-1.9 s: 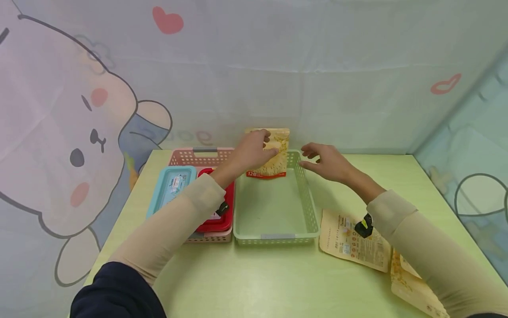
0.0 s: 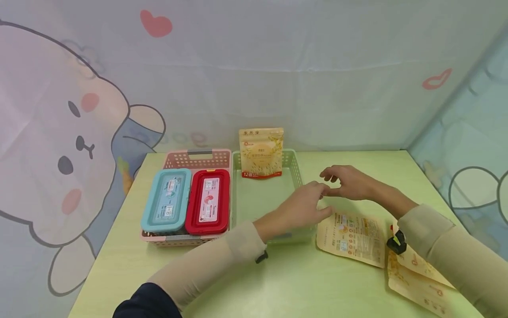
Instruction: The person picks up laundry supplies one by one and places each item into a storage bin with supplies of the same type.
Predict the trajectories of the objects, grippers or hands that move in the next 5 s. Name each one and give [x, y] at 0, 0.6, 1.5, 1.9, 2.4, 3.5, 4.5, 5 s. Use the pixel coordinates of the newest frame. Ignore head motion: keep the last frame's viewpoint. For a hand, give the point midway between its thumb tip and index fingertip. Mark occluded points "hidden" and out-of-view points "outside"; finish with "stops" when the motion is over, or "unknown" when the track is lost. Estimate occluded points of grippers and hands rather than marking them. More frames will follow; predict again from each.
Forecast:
yellow laundry soap pouch: [352, 237] [352, 237] [355, 236] [355, 237] [356, 236] [358, 233] [356, 223] [351, 206]
left hand: [325, 199] [330, 232] [326, 242] [324, 243] [324, 242] [325, 220] [324, 207] [327, 199]
right hand: [316, 183] [317, 198] [318, 207] [320, 208] [323, 207] [330, 197] [344, 190] [340, 177]

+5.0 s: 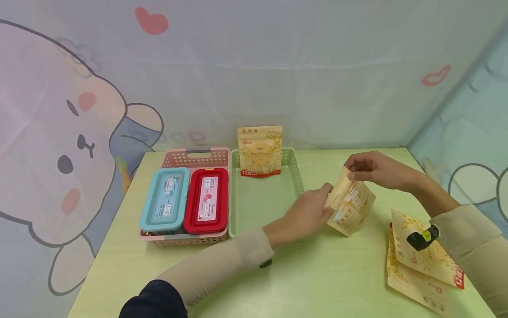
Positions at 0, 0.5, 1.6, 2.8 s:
yellow laundry soap pouch: [350, 204] [342, 191] [334, 173] [315, 158]
left hand: [326, 198] [326, 185] [306, 168] [289, 148]
right hand: [339, 175] [345, 169] [347, 153] [331, 142]

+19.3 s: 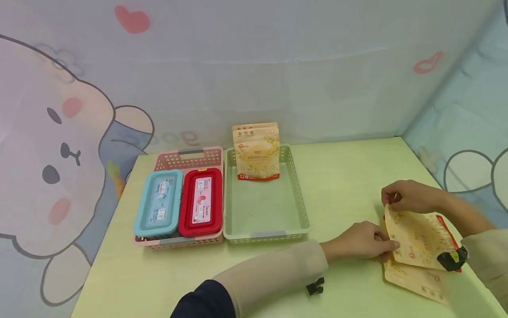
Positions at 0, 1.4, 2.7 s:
yellow laundry soap pouch: [421, 238] [400, 220] [387, 184]
left hand: [384, 243] [375, 228] [364, 198]
right hand: [379, 204] [371, 188] [385, 156]

